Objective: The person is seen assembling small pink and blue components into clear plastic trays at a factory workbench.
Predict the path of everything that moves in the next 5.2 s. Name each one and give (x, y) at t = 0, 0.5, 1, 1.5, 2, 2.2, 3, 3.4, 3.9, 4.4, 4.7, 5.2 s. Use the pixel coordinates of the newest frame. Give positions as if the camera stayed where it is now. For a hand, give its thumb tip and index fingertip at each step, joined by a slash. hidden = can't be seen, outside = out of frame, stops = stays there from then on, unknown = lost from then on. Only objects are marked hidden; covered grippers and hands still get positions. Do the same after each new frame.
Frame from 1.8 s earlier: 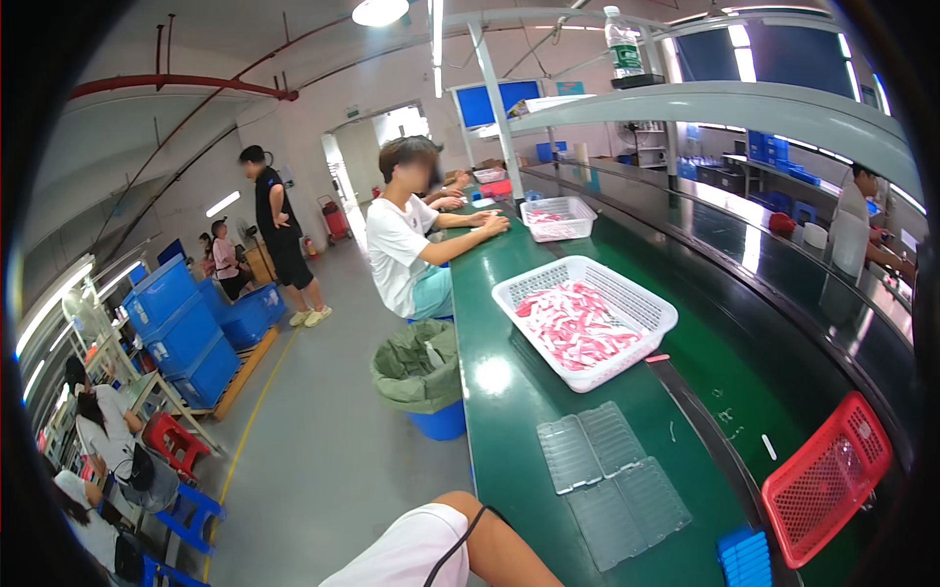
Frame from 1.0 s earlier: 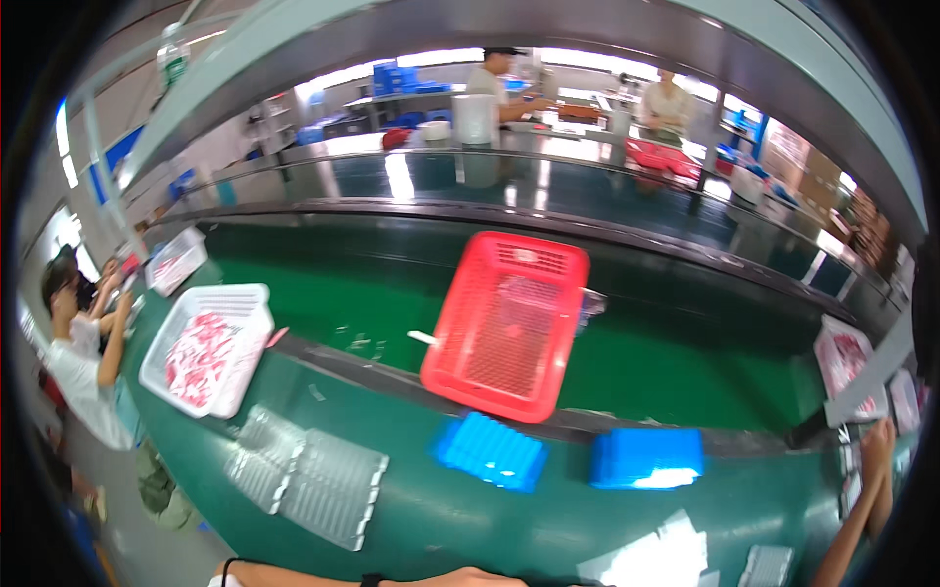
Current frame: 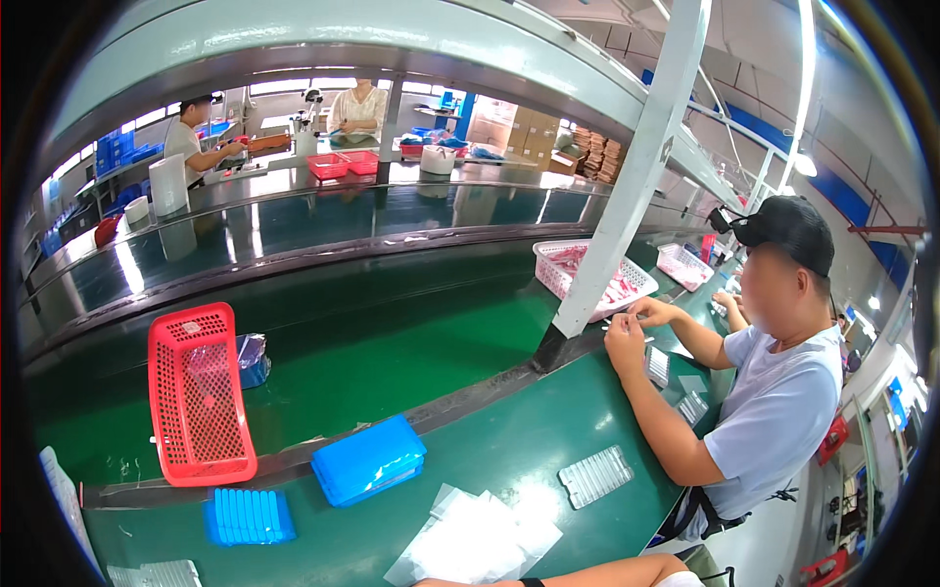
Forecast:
right hand: outside outside outside outside outside outside outside outside outside outside outside outside/(155, 577)

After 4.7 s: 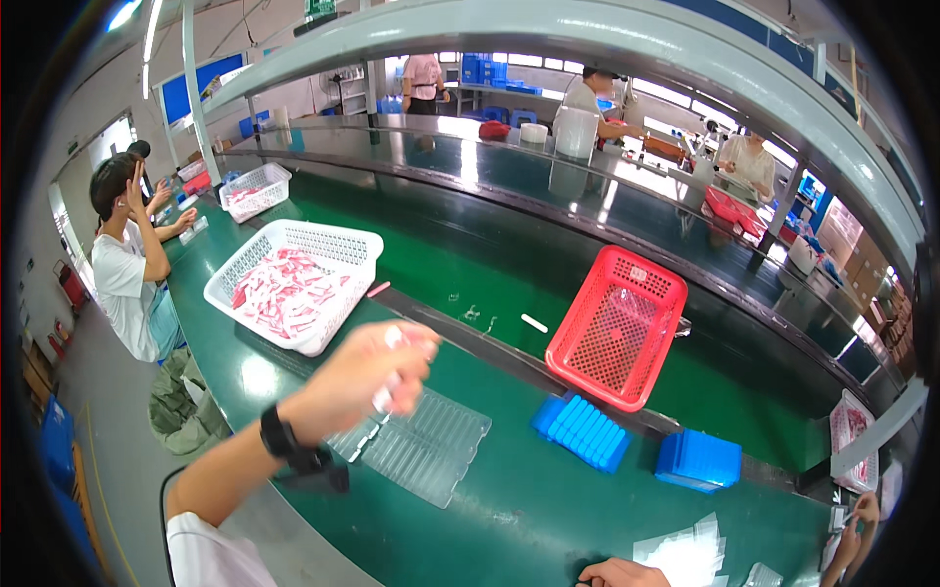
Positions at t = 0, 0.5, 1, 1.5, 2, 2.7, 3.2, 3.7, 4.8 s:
clear ribbed plastic tray: (363, 386) (363, 386) (363, 386) (365, 382) (382, 391) (463, 456) (484, 479) (484, 478) (468, 469)
clear ribbed plastic tray: (351, 439) (351, 439) (351, 439) (338, 419) (344, 440) (416, 517) (426, 537) (455, 529) (461, 531)
clear ribbed plastic tray: (445, 426) (445, 426) (425, 419) (421, 419) (430, 427) (542, 505) (561, 507) stops
clear ribbed plastic tray: (410, 467) (410, 467) (400, 460) (401, 462) (410, 473) (526, 555) (543, 558) (545, 565) (541, 566)
handful of pink and white strips: (388, 374) (447, 572) (471, 543) (320, 367) (333, 376) (398, 445) (416, 467) (429, 545) (421, 466)
left hand: (424, 351)/(428, 346) (469, 534)/(465, 554) (485, 498)/(489, 523) (339, 373)/(311, 372) (364, 384)/(322, 385) (434, 467)/(389, 453) (442, 503)/(410, 475) (432, 562)/(450, 513) (448, 479)/(408, 474)
right hand: outside/(588, 578) (420, 488)/(435, 405) (431, 475)/(430, 409) (412, 493)/(431, 413) (421, 504)/(443, 425) outside/(551, 506) outside/(569, 508) outside/(569, 513) outside/(578, 516)

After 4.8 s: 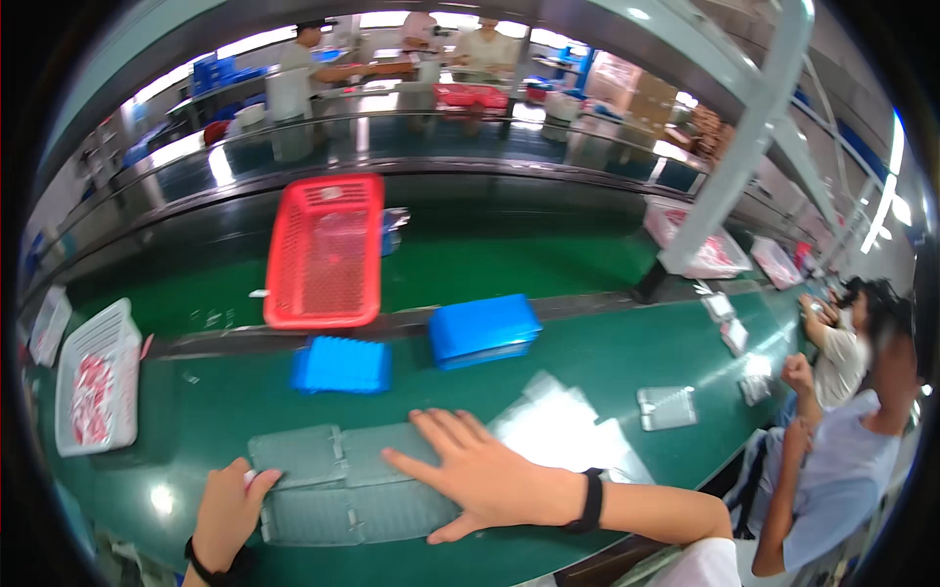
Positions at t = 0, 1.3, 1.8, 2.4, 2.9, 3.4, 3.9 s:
clear ribbed plastic tray: (310, 517) (293, 503) stops
handful of pink and white strips: (250, 477) (388, 538) (391, 544) (400, 538) (390, 525) (389, 533) (384, 524)
small pink and white strip: hidden hidden hidden (428, 528) (432, 518) (429, 519) (459, 511)
left hand: (275, 476)/(247, 491) (393, 489)/(433, 528) (384, 484)/(433, 555) (415, 527)/(442, 543) (412, 520)/(441, 524) (411, 530)/(447, 547) (393, 499)/(428, 512)
right hand: (436, 534)/(393, 447) (420, 538)/(408, 491) (415, 528)/(401, 514) (459, 523)/(428, 519) (448, 528)/(436, 509) (429, 530)/(425, 509) (479, 531)/(466, 510)

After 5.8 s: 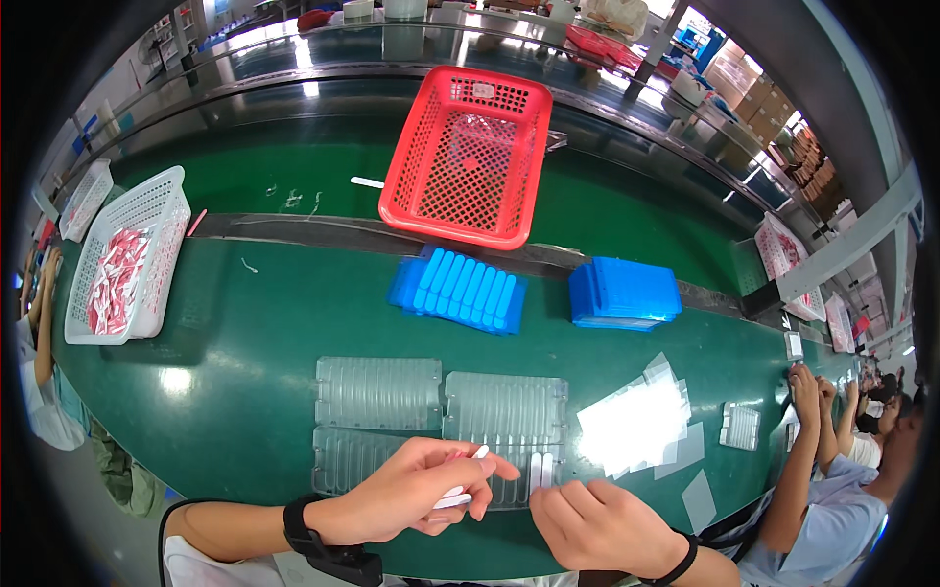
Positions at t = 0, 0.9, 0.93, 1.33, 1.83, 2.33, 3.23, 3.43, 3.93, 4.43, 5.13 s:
handful of pink and white strips: (460, 484) (458, 488) (457, 488) (462, 498) (460, 523) (461, 530) (478, 502) (476, 495) (469, 487) (476, 470) (485, 462)
small pink and white strip: hidden hidden hidden hidden hidden hidden (515, 499) (515, 495) (520, 475) (570, 460) (525, 477)
left hand: (491, 465)/(511, 475) (486, 459)/(512, 478) (485, 458)/(512, 478) (489, 444)/(527, 483) (477, 433)/(512, 545) (484, 435)/(500, 545) (498, 469)/(505, 518) (511, 500)/(516, 525) (505, 497)/(525, 486) (497, 473)/(518, 484) (494, 471)/(501, 488)
right hand: (559, 515)/(553, 498) (546, 532)/(541, 491) (547, 533)/(540, 493) (550, 515)/(548, 481) (500, 512)/(481, 486) (500, 523)/(491, 509) (551, 498)/(542, 487) (530, 497)/(522, 483) (542, 475)/(532, 459) (593, 458)/(596, 442) (530, 509)/(531, 493)

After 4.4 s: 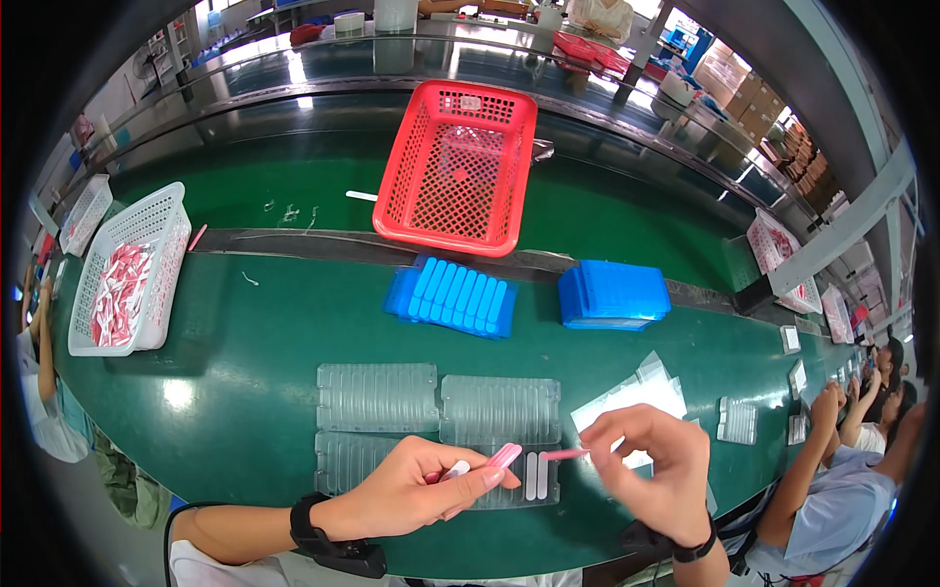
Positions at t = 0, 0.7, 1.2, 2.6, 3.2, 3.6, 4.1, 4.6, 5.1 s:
handful of pink and white strips: (474, 468) (482, 461) (476, 477) (473, 448) (472, 451) (464, 435) (472, 463) (461, 428) (468, 443)
small pink and white strip: (564, 455) (522, 474) (517, 470) (517, 470) (517, 470) (517, 470) (517, 470) (517, 470) hidden
small pink and white strip: hidden hidden hidden hidden (557, 440) (497, 481) (496, 492) stops
small pink and white strip: hidden hidden hidden hidden hidden hidden (515, 465) (487, 491) (482, 492)
left hand: (494, 471)/(516, 482) (492, 469)/(500, 486) (508, 491)/(515, 498) (489, 456)/(491, 478) (489, 460)/(494, 469) (481, 450)/(480, 456) (501, 477)/(486, 489) (475, 446)/(466, 458) (491, 462)/(466, 478)
right hand: (588, 454)/(590, 438) (529, 507)/(529, 491) (527, 486)/(527, 462) (530, 508)/(521, 490) (583, 446)/(594, 435) (515, 518)/(510, 503) (529, 484)/(532, 456) (516, 518)/(509, 512) (509, 502)/(511, 474)

